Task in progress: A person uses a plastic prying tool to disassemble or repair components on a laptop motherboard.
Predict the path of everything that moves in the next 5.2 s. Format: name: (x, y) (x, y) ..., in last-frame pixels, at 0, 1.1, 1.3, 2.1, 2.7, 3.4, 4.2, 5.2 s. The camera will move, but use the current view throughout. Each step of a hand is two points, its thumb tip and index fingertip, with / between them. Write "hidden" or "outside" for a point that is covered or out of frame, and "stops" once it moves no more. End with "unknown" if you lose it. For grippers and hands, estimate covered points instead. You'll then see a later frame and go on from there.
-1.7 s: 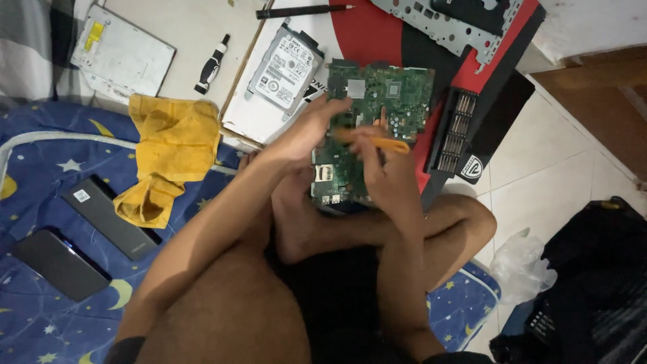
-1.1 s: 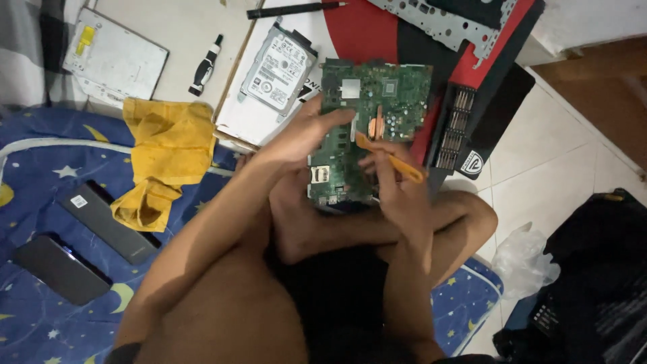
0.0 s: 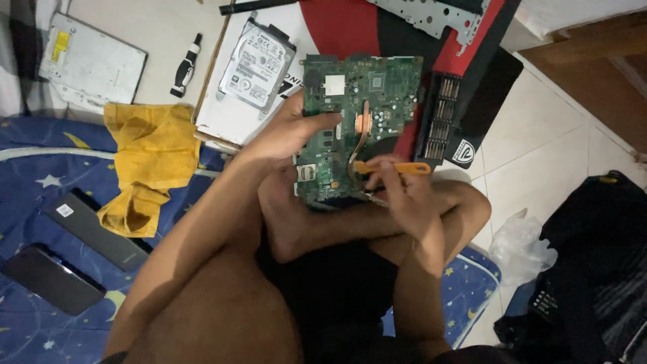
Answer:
green laptop motherboard: (352, 123) (348, 133) (355, 127) (345, 137) (347, 134) (350, 130) (350, 124) (352, 122)
small orange plastic brush tool: (392, 168) (396, 180) (405, 163) (388, 163) (388, 160) (392, 153) (375, 162) (378, 172)
left hand: (336, 110)/(344, 92) (343, 119)/(348, 106) (341, 113)/(350, 107) (337, 120)/(336, 130) (338, 118)/(321, 135) (335, 112)/(345, 106) (331, 113)/(336, 112) (328, 115)/(337, 111)
right hand: (382, 162)/(366, 165) (398, 179)/(386, 179) (394, 162)/(388, 163) (377, 158)/(373, 156) (378, 154)/(374, 152) (376, 151)/(373, 150) (365, 153)/(352, 151) (358, 162)/(347, 165)

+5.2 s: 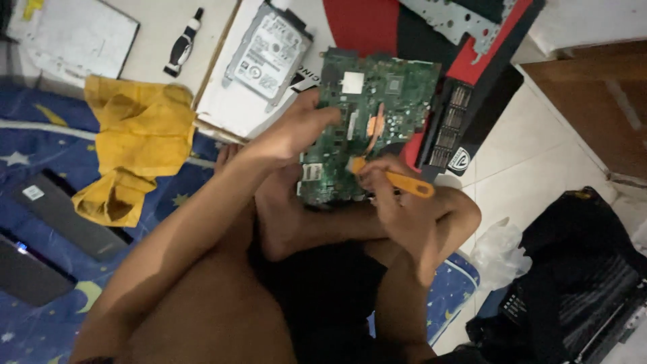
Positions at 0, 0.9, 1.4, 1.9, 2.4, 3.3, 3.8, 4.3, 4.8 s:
green laptop motherboard: (364, 123) (367, 127) (368, 124) (365, 121) (366, 123) (356, 136) (367, 140) (359, 139) (376, 147)
small orange plastic brush tool: (392, 179) (364, 204) (363, 207) (398, 174) (440, 156) (431, 175) (430, 151) (419, 159) (427, 164)
left hand: (340, 114)/(348, 110) (346, 112)/(327, 86) (346, 108)/(334, 92) (345, 111)/(325, 85) (340, 107)/(322, 87) (381, 106)/(326, 89) (365, 123)/(348, 86) (397, 122)/(344, 86) (396, 136)/(359, 100)
right hand: (373, 167)/(360, 169) (349, 196)/(338, 200) (357, 196)/(345, 196) (384, 169)/(374, 165) (432, 145)/(425, 142) (426, 164)/(423, 156) (423, 146)/(425, 137) (412, 152)/(411, 147) (414, 168)/(423, 154)

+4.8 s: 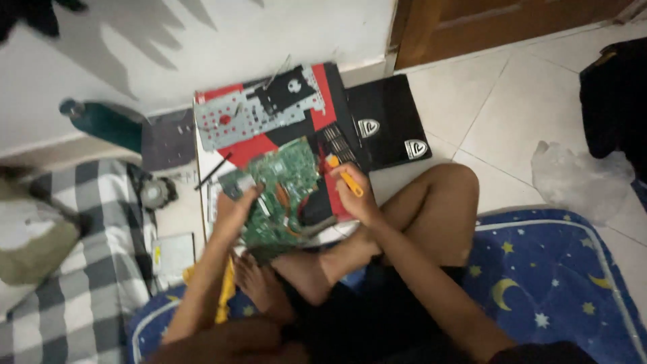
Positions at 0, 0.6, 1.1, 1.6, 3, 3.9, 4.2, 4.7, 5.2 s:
green laptop motherboard: (273, 195) (334, 212) (260, 175) (245, 156) (261, 192) (262, 188) (261, 190) (267, 189) (261, 187)
small orange plastic brush tool: (345, 176) (339, 178) (346, 181) (331, 144) (278, 190) (289, 191) (293, 191) (283, 202) (296, 191)
left hand: (263, 184)/(250, 184) (314, 228)/(314, 224) (238, 200)/(234, 201) (223, 179)/(236, 166) (246, 189)/(251, 197) (259, 198)/(253, 211) (259, 197)/(256, 207) (263, 202)/(262, 200) (256, 196)/(253, 208)
right hand: (342, 184)/(332, 174) (334, 175)/(331, 178) (361, 186)/(335, 188) (347, 144)/(338, 144) (272, 197)/(272, 200) (283, 195)/(286, 202) (288, 192)/(289, 200) (279, 200)/(281, 206) (291, 189)/(291, 198)

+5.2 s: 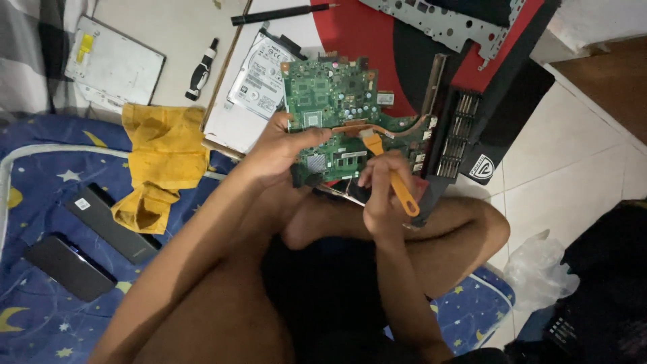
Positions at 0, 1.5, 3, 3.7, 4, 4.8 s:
green laptop motherboard: (348, 125) (344, 127) (275, 111) (276, 136) (283, 140) (312, 146)
small orange plastic brush tool: (391, 174) (370, 166) (434, 180) (411, 159) stops
small white-labelled wireless card: (385, 98) (385, 98) (385, 98) (385, 98) (385, 98) (392, 169)
left hand: (329, 130)/(316, 145) (318, 132)/(301, 124) (214, 158)/(216, 125) (227, 150)/(234, 121) (245, 140)/(249, 147) (287, 145)/(277, 126)
right hand: (383, 162)/(370, 167) (356, 160)/(347, 161) (412, 210)/(421, 171) (393, 134)/(396, 114) (383, 109)/(385, 90) (405, 163)/(395, 169)

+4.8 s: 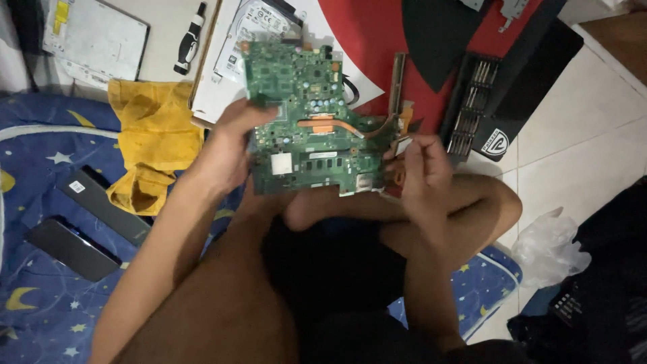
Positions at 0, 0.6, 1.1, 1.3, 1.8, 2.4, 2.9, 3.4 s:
green laptop motherboard: (315, 121) (323, 119) (343, 101) (346, 101) (352, 98) (359, 100) (352, 92) (352, 92)
small white-labelled wireless card: (403, 146) (414, 143) (425, 159) (421, 161) (420, 166) (434, 160) (390, 151) (386, 148)
left hand: (288, 120)/(277, 99) (291, 115)/(273, 99) (313, 87)/(289, 31) (319, 89)/(290, 25) (330, 81)/(328, 35) (348, 113)/(364, 80) (375, 155)/(386, 143) (375, 160)/(394, 140)
right hand: (417, 139)/(406, 146) (427, 142)/(419, 142) (435, 158)/(424, 156) (432, 160)/(421, 160) (431, 164)/(420, 164) (446, 160)/(438, 161) (396, 151)/(396, 147) (389, 155)/(393, 148)

